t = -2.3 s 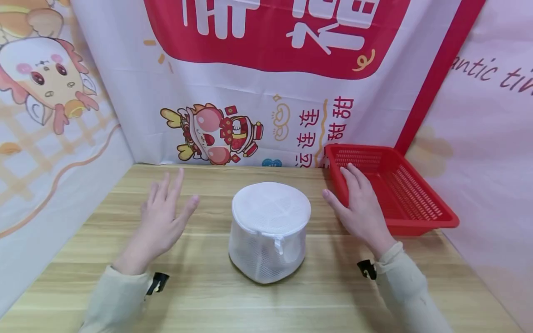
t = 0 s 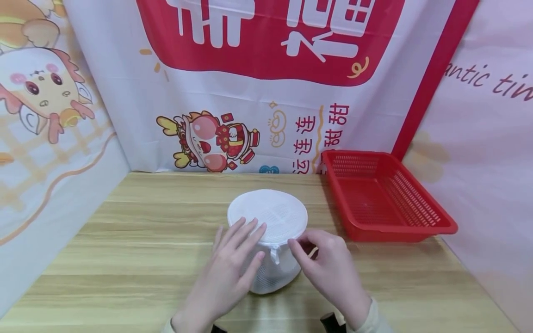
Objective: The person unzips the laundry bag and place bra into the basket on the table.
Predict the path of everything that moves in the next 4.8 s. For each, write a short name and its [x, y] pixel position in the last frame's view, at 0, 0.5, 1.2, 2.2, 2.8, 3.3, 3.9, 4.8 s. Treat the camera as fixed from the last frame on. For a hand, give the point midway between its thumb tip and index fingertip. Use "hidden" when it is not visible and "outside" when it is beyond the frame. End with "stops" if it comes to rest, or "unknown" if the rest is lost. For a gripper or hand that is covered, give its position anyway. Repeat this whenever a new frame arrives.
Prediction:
left hand: [260, 241] [261, 241] [264, 242] [268, 246] [268, 247] stops
right hand: [286, 245] [270, 257] [274, 251] [279, 258] [272, 256] [274, 259] [275, 258] [273, 262]

